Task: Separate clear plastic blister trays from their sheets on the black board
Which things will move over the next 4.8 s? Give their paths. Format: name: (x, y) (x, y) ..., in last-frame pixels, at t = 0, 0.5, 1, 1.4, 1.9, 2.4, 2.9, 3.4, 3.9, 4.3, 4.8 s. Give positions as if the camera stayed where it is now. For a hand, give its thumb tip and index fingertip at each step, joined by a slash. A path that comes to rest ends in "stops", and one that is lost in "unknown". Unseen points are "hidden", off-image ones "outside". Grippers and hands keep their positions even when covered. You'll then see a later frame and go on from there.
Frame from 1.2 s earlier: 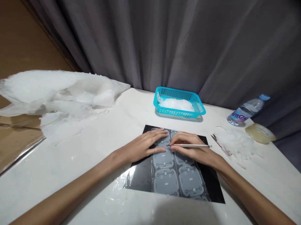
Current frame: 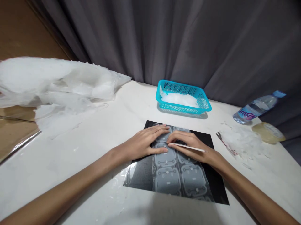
white craft knife: (187, 147) (187, 150) (186, 155) (196, 140) (208, 135) (186, 142) (184, 147) (188, 134) (200, 145) (206, 138) (207, 134)
clear plastic blister tray: (163, 136) (163, 136) (163, 136) (172, 125) (167, 128) (159, 133) (159, 134) (160, 165) (165, 145) (170, 140) (174, 139)
left hand: (168, 152)/(171, 131) (168, 152)/(171, 131) (168, 152)/(172, 131) (168, 152)/(167, 118) (170, 134)/(168, 127) (168, 134)/(161, 132) (170, 133)/(161, 133) (170, 168)/(161, 156) (172, 144)/(167, 144) (171, 135)/(171, 139) (171, 130)/(175, 138)
right hand: (171, 145)/(169, 147) (170, 146)/(168, 148) (170, 148)/(165, 146) (184, 124)/(178, 122) (181, 128)/(172, 120) (171, 137)/(169, 123) (170, 136)/(167, 128) (180, 125)/(177, 120) (176, 137)/(175, 140) (180, 133)/(180, 138) (183, 132)/(183, 137)

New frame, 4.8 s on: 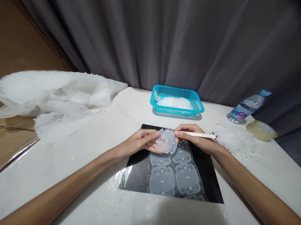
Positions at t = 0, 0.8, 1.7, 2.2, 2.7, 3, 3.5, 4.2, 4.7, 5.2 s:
white craft knife: (198, 134) (202, 139) (204, 153) (203, 158) (202, 165) (205, 174) (212, 141) (200, 142) (195, 144) (192, 129)
clear plastic blister sheet: (174, 166) (171, 164) (166, 171) (167, 171) (167, 171) (167, 171) (168, 169) (168, 170) (168, 169) (171, 166)
clear plastic blister tray: hidden (176, 134) (180, 140) (180, 140) (180, 140) (181, 139) (179, 135) (171, 134) (170, 135) (163, 140)
clear plastic blister tray: (182, 154) (180, 151) (183, 160) stops
clear plastic blister tray: (160, 159) (161, 152) (160, 165) stops
left hand: (163, 133)/(168, 141) (169, 166)/(171, 136) (183, 156)/(183, 134) (183, 156)/(181, 134) (183, 156)/(181, 134) (182, 156)/(180, 130) (183, 142)/(179, 120) (180, 135)/(170, 131) (176, 138)/(171, 130) (171, 143)/(168, 138)
right hand: (175, 134)/(176, 139) (186, 129)/(181, 125) (187, 152)/(186, 153) (186, 154)/(184, 154) (185, 154)/(183, 153) (185, 150)/(178, 146) (192, 134)/(184, 130) (187, 132)/(178, 123) (180, 138)/(180, 142) (193, 130)/(192, 123)

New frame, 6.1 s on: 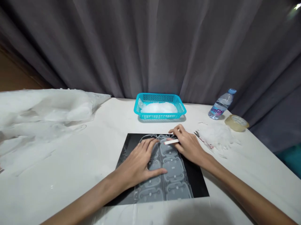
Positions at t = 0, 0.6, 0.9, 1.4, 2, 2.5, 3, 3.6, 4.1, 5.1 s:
white craft knife: (172, 142) (193, 155) (194, 160) (193, 160) (195, 168) (196, 171) (204, 142) (207, 166) (183, 158) (181, 168)
clear plastic blister tray: (169, 148) (171, 147) (171, 147) (171, 147) (171, 147) (171, 147) (179, 134) (164, 139) (164, 140) (159, 152)
clear plastic blister tray: (152, 151) (148, 145) stops
left hand: (167, 170)/(162, 143) (174, 163)/(173, 142) (173, 164)/(174, 145) (175, 164)/(174, 146) (174, 165)/(175, 145) (175, 165)/(175, 145) (175, 165)/(169, 134) (171, 141)/(167, 139) (171, 143)/(164, 136) (165, 157)/(159, 152)
right hand: (172, 138)/(170, 135) (177, 157)/(177, 158) (178, 159)/(177, 159) (179, 159)/(176, 160) (178, 162)/(172, 162) (180, 161)/(173, 161) (188, 133)/(183, 132) (186, 142)/(176, 138) (171, 150)/(176, 150) (171, 151)/(168, 150)

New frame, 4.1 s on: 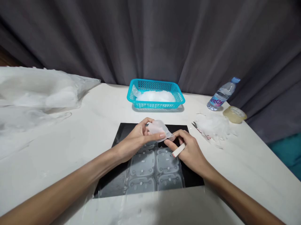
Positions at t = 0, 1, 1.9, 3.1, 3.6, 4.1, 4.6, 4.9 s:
white craft knife: (179, 150) (176, 160) (187, 138) (179, 147) (172, 150) (171, 154) (171, 158) (173, 162)
clear plastic blister sheet: (156, 173) (156, 173) (161, 167) (160, 171) stops
clear plastic blister tray: (159, 131) (153, 144) (137, 151) hidden hidden hidden hidden hidden
clear plastic blister tray: (167, 161) (167, 161) (167, 161) (167, 166) (160, 170) stops
left hand: (166, 134)/(159, 126) (159, 149)/(153, 144) (148, 150)/(146, 152) (150, 164)/(151, 138) (150, 157)/(150, 138) unknown
right hand: (166, 141)/(172, 142) (166, 143)/(163, 141) (184, 133)/(182, 122) (167, 141)/(157, 147) (154, 152)/(152, 151) (154, 154)/(152, 156) (154, 155)/(150, 156) (155, 156)/(153, 157)

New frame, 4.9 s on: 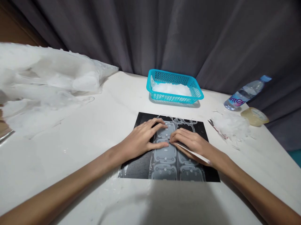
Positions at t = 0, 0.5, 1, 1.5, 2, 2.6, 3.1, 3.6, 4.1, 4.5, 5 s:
white craft knife: (192, 153) (191, 157) (192, 163) (203, 130) (204, 152) (182, 142) (183, 146) (184, 140) (177, 148) (184, 144) (181, 146)
clear plastic blister tray: (165, 132) (165, 132) (165, 131) (165, 125) (160, 128) (160, 130) (158, 136) (153, 138) (154, 141) (141, 121) (159, 138)
left hand: (168, 145)/(168, 128) (167, 145)/(168, 129) (168, 145)/(169, 124) (168, 134)/(167, 110) (166, 128)/(160, 127) (168, 130)/(160, 132) (169, 141)/(165, 142) (162, 134)/(154, 144) (165, 133)/(162, 137) (146, 111)/(142, 117) (162, 128)/(158, 133)
right hand: (174, 145)/(171, 146) (171, 145)/(168, 146) (173, 141)/(164, 136) (179, 123)/(170, 119) (186, 121)/(178, 133) (171, 132)/(172, 133) (172, 133)/(170, 134) (172, 132)/(175, 131) (168, 134)/(163, 133) (178, 128)/(175, 129) (167, 135)/(165, 132)

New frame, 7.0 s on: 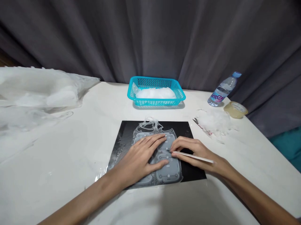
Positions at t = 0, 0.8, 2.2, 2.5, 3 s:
white craft knife: (193, 156) (194, 161) (198, 156) (194, 154) (178, 152)
clear plastic blister sheet: (155, 156) (155, 157) (153, 159) (153, 160) (153, 162)
clear plastic blister tray: (166, 141) (166, 141) (157, 140) (154, 143) (152, 145)
left hand: (168, 162)/(167, 139) (168, 161)/(167, 139) (161, 140)/(159, 135) (160, 140)/(148, 140) (161, 145)/(155, 143)
right hand: (175, 156)/(173, 155) (175, 158)/(169, 158) (175, 145)/(164, 131) (184, 133)/(174, 127) (163, 143)/(165, 144)

